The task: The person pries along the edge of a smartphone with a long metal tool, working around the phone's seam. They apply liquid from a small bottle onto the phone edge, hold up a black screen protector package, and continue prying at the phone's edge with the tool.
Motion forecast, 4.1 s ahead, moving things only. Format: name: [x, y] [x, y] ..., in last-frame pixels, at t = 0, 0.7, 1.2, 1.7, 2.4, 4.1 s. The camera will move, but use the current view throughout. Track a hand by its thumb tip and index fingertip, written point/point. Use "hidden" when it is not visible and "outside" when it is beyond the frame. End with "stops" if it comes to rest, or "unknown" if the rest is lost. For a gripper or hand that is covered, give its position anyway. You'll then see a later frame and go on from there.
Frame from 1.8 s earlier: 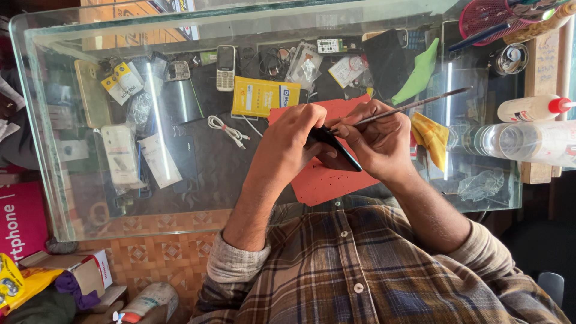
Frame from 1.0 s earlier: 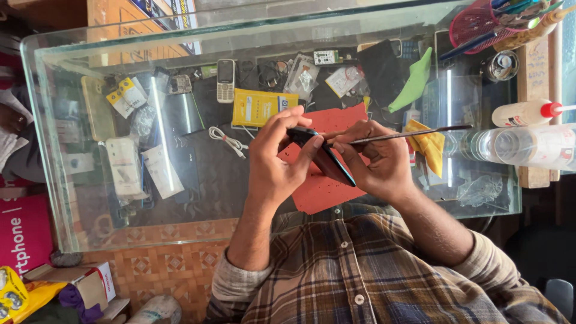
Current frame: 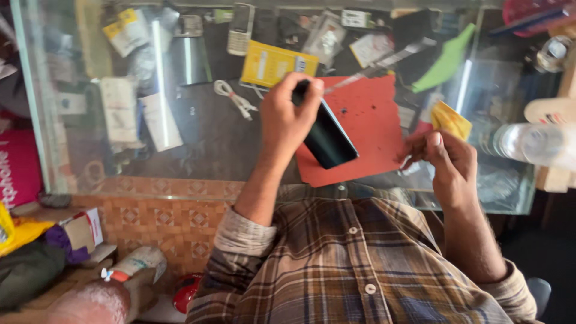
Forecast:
teal smartphone: [324, 131] [332, 119] [324, 122] [302, 134] [296, 129] [320, 139]
long metal pry tool: [378, 66] [380, 79] [381, 80] [354, 88] [347, 78] hidden
red work mat: [351, 131] [351, 131] [336, 135] [347, 143] [336, 134] [348, 138]
left hand: [319, 81]/[312, 82] [317, 124]/[307, 94] [307, 143]/[286, 111] [307, 114]/[286, 84] [286, 142]/[269, 128] [327, 120]/[313, 118]
right hand: [435, 136]/[411, 140] [337, 160]/[339, 123] [324, 166]/[337, 119] [295, 191]/[317, 126] [295, 171]/[321, 122] [433, 43]/[454, 21]

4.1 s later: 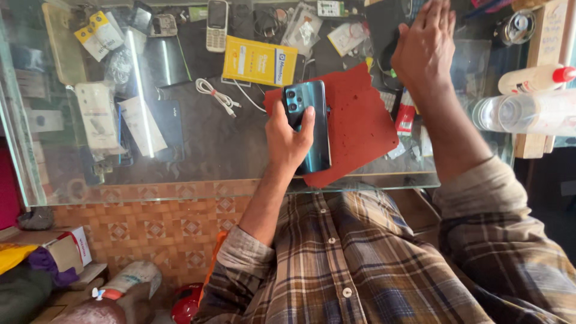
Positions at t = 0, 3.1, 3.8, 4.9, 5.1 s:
teal smartphone: [308, 128] [98, 154] [312, 102] [286, 126] [284, 126]
long metal pry tool: hidden hidden [414, 131] [399, 143] [400, 150]
red work mat: [335, 124] [404, 75] [260, 147] stops
left hand: [313, 108]/[299, 108] [49, 142]/[69, 132] [324, 91]/[293, 55] [318, 127]/[272, 96] [315, 129]/[270, 97]
right hand: [406, 24]/[424, 1] [445, 52]/[457, 50] [384, 97]/[386, 78] [337, 124]/[351, 121] [334, 124]/[345, 124]

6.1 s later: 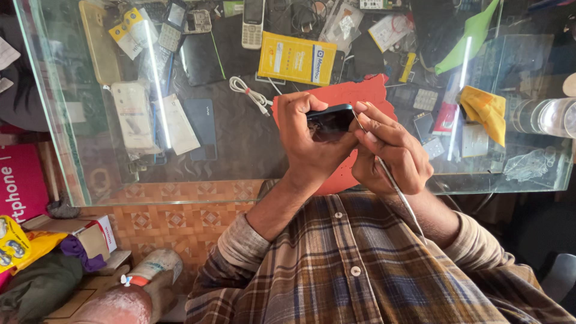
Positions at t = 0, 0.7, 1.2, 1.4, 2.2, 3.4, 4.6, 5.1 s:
teal smartphone: [330, 122] [331, 129] [331, 132] [332, 132] [331, 133] [330, 135] [326, 126] [329, 156]
long metal pry tool: [389, 176] [432, 104] [418, 95] [418, 95] [418, 95] [417, 115] [396, 95] [382, 121]
left hand: [363, 121]/[320, 106] [351, 118]/[328, 97] [342, 120]/[327, 98] [343, 125]/[332, 98] [334, 133]/[332, 103] [322, 128]/[325, 101] [329, 85]/[316, 81] [337, 109]/[326, 106]
right hand: [365, 122]/[370, 136] [364, 110]/[376, 110] [354, 108]/[362, 107] [353, 108]/[361, 107] [349, 110]/[359, 108] [350, 119]/[363, 119] [366, 109]/[353, 94] [366, 139]/[351, 154]

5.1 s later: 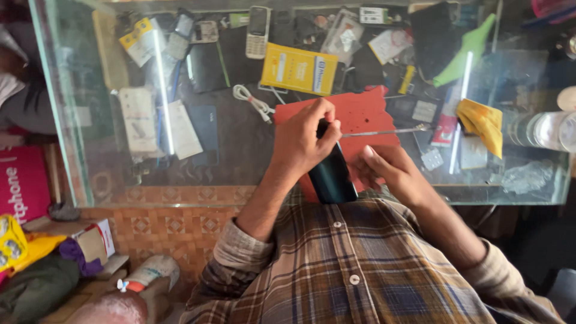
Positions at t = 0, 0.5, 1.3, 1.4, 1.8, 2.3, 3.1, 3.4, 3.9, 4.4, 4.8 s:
teal smartphone: [329, 166] [335, 161] [333, 164] [333, 164] [334, 171] [333, 174] [332, 175] [332, 174] [332, 176] [327, 162] [323, 126]
long metal pry tool: [384, 132] [389, 129] [399, 134] [399, 135] [409, 141] [402, 149] [398, 154] [400, 156] [401, 167] [394, 161] [392, 130]
left hand: [338, 120]/[327, 115] [348, 117]/[338, 108] [336, 126]/[333, 118] [337, 127]/[334, 120] [348, 133]/[338, 123] [347, 138]/[337, 129] [346, 139]/[336, 131] [347, 141]/[336, 131] [346, 140]/[337, 132] [343, 120]/[331, 114] [338, 80]/[327, 74]
right hand: [367, 150]/[352, 164] [363, 132]/[354, 103] [347, 158]/[352, 136] [344, 161]/[352, 136] [347, 162]/[359, 147] [344, 165]/[356, 152] [344, 167]/[353, 158] [344, 167]/[356, 163] [347, 178]/[362, 178] [347, 201]/[359, 171] [340, 176]/[353, 135]

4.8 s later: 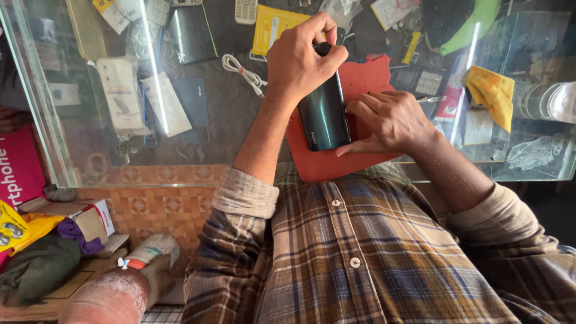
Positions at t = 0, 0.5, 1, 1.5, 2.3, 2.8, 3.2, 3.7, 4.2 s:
teal smartphone: [321, 101] [319, 100] [318, 99] [328, 86] [325, 97] [319, 97] stops
long metal pry tool: [396, 104] [396, 115] [401, 132] [453, 99] [443, 113] [442, 116] [442, 114] [434, 118] [428, 122]
left hand: [337, 48]/[326, 41] [332, 47]/[320, 43] [329, 46]/[318, 42] [286, 60]/[274, 61] [340, 106]/[329, 100] [376, 109]/[343, 98] [371, 101]/[358, 100] [368, 104]/[357, 101] [352, 95]/[354, 101]
right hand: [338, 154]/[353, 111] [334, 150]/[360, 129] [335, 145]/[362, 141] [385, 98]/[389, 103] [394, 116]/[383, 107] [386, 118]/[380, 108] [390, 113]/[382, 108] [384, 114]/[381, 109] [385, 116]/[378, 112]

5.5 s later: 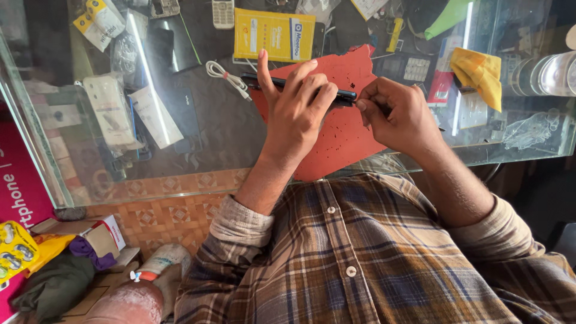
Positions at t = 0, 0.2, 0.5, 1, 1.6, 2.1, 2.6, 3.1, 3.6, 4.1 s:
teal smartphone: [300, 90] [301, 84] [302, 77] [303, 78] [303, 82] [301, 80] [301, 76] [301, 78] [303, 91] [304, 87]
long metal pry tool: [400, 116] [400, 111] [398, 98] [397, 99] [397, 101] [397, 98] [397, 93] [398, 94] [407, 100] [412, 91]
left hand: [326, 89]/[330, 89] [326, 83]/[331, 80] [333, 77]/[333, 69] [337, 80]/[334, 68] [328, 71]/[325, 74] [340, 89]/[330, 71] [337, 86]/[329, 64] [333, 86]/[330, 67] [333, 90]/[341, 80] [346, 89]/[351, 76]
right hand: [362, 103]/[365, 104] [362, 97]/[364, 99] [361, 88]/[363, 93] [361, 88]/[362, 93] [362, 90]/[364, 94] [361, 89]/[363, 92] [361, 79]/[361, 83] [361, 81]/[363, 85] [367, 99]/[369, 94] [377, 89]/[377, 84]

